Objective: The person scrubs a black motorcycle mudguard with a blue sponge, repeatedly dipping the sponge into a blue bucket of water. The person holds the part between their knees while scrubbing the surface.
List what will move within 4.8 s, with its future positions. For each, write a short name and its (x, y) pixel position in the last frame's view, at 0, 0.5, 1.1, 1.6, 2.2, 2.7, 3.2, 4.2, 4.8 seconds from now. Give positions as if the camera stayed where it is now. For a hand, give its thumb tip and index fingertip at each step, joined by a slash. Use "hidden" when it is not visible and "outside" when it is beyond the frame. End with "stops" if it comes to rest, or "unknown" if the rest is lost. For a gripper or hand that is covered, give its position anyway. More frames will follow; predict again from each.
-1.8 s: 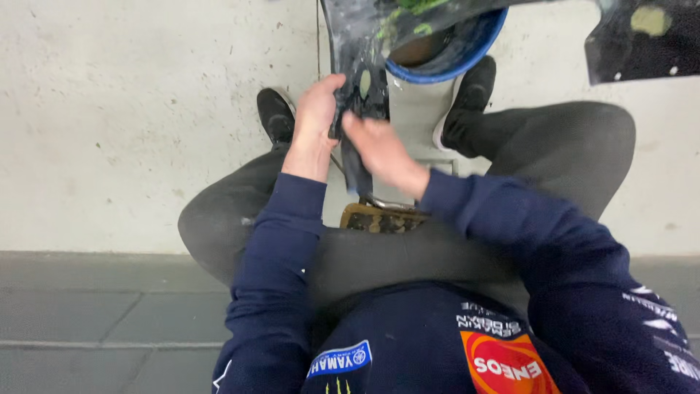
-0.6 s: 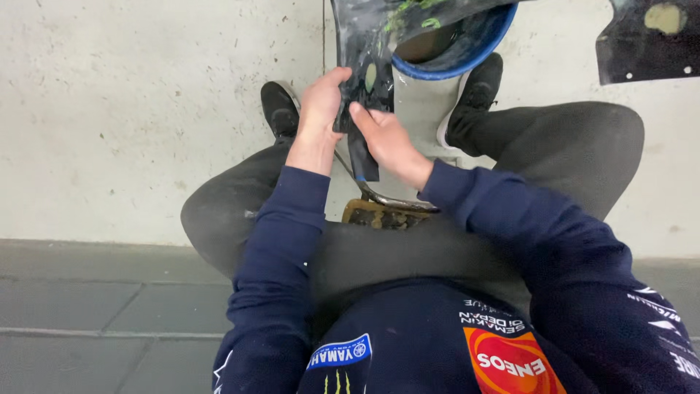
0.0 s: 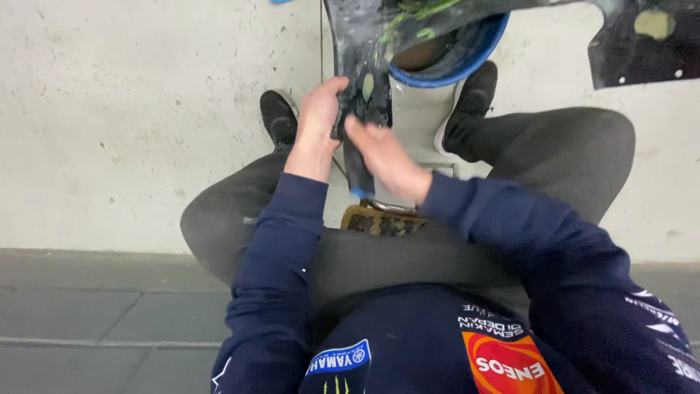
blue sponge wrapped in black sandpaper: (358, 163) (358, 156) (356, 174) (356, 174) (358, 164) (356, 170) (358, 171) (356, 172) (366, 179)
right hand: (340, 119)/(349, 137) (351, 112)/(358, 141) (344, 131)/(368, 158) (344, 130)/(372, 154) (348, 120)/(370, 149) (345, 126)/(361, 157) (342, 128)/(358, 155) (342, 129)/(364, 156) (351, 151)/(354, 109)

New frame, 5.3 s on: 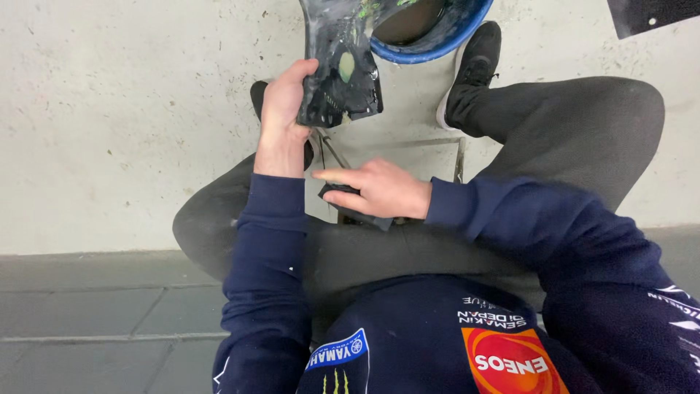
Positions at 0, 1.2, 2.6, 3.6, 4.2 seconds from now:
black motorcycle mudguard: (348, 22) (348, 19) (348, 24) outside outside
blue sponge wrapped in black sandpaper: (355, 205) (385, 139) (374, 164) hidden hidden
left hand: (314, 64)/(316, 65) (318, 68)/(318, 68) (324, 78)/(320, 72) (334, 58)/(326, 69) (335, 54)/(321, 62)
right hand: (328, 199)/(314, 177) (357, 115)/(348, 82) (351, 151)/(326, 143) outside (403, 11)/(412, 8)

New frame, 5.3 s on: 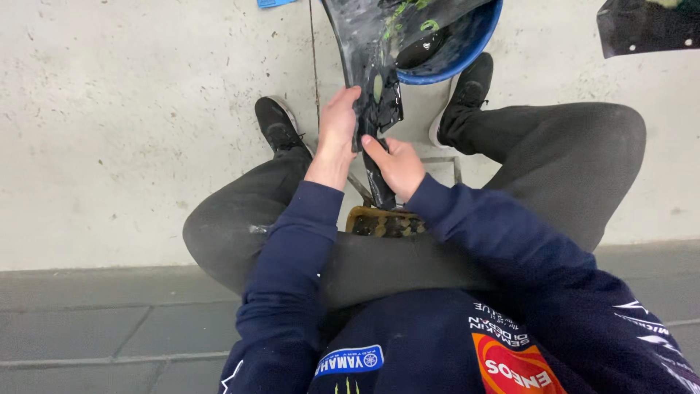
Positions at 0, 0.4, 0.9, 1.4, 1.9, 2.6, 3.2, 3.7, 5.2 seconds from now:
black motorcycle mudguard: (377, 35) (372, 42) (369, 41) (368, 47) (366, 44) (365, 48) (368, 51) stops
blue sponge wrapped in black sandpaper: (378, 175) (373, 179) (367, 172) (368, 170) (369, 183) (368, 177) (370, 165) (367, 164) (369, 176)
right hand: (372, 138)/(374, 157) (360, 144)/(365, 163) (356, 128)/(350, 146) (355, 129)/(378, 152) (354, 145)/(357, 164) (352, 138)/(375, 161) (365, 123)/(368, 129) (358, 157)/(359, 128) (356, 186)/(359, 142)

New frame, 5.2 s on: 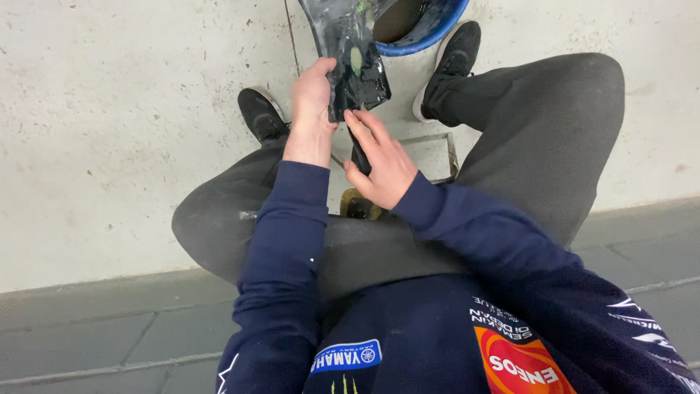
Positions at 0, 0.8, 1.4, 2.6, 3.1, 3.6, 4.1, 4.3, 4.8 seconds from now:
blue sponge wrapped in black sandpaper: (360, 150) (359, 151) (362, 154) (353, 146) (354, 154) (352, 137) (352, 144) (352, 151) (352, 141)
right hand: (348, 161)/(347, 114) (349, 161)/(352, 112) (357, 162)/(356, 121) (336, 166)/(351, 103) (343, 173)/(350, 117) (346, 152)/(352, 94) (344, 162)/(344, 107) (342, 167)/(347, 113) (340, 157)/(346, 99)

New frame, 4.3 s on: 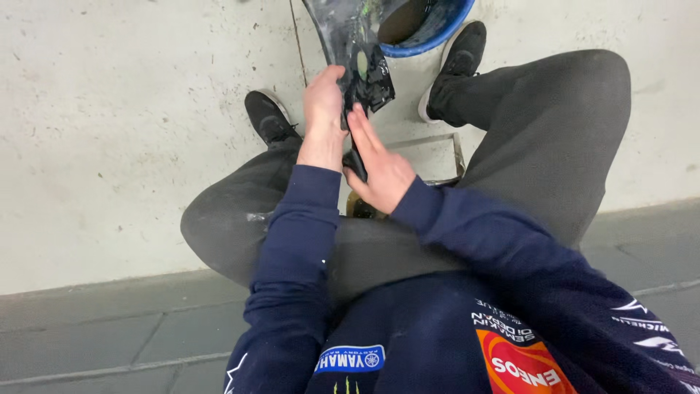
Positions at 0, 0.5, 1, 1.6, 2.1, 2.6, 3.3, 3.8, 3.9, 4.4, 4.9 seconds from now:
blue sponge wrapped in black sandpaper: (355, 153) (355, 143) (356, 140) (354, 147) (355, 135) (357, 146) (354, 130) (361, 144) (365, 126) (394, 106) (373, 118)
right hand: (345, 170)/(350, 115) (343, 159)/(348, 101) (346, 157)/(352, 99) (342, 163)/(351, 106) (339, 147)/(354, 89) (350, 162)/(347, 106) (343, 147)/(349, 89) (354, 162)/(354, 101) (358, 141)/(354, 82) (391, 116)/(389, 63) (355, 132)/(360, 84)

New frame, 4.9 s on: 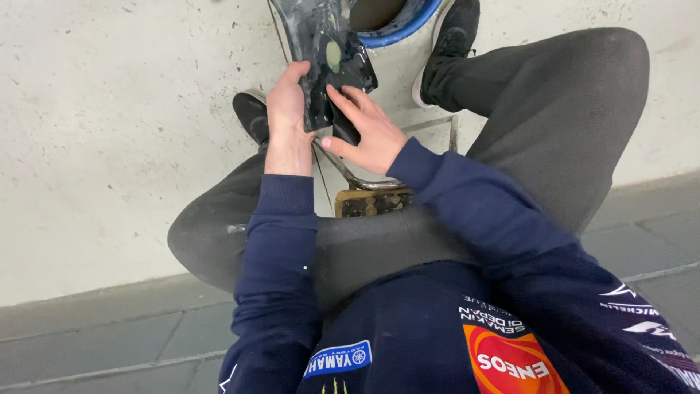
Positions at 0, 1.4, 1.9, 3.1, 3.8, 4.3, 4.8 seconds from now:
black motorcycle mudguard: (320, 22) (312, 10) (316, 17) (315, 23) stops
blue sponge wrapped in black sandpaper: (345, 123) (342, 106) (344, 100) (338, 111) (337, 148) (344, 138) (331, 152)
right hand: (325, 140)/(330, 87) (328, 85)/(329, 88) (322, 98)/(331, 90) (327, 81)/(338, 54) (332, 159)/(329, 115) (333, 150)/(338, 104) (327, 164)/(326, 116)

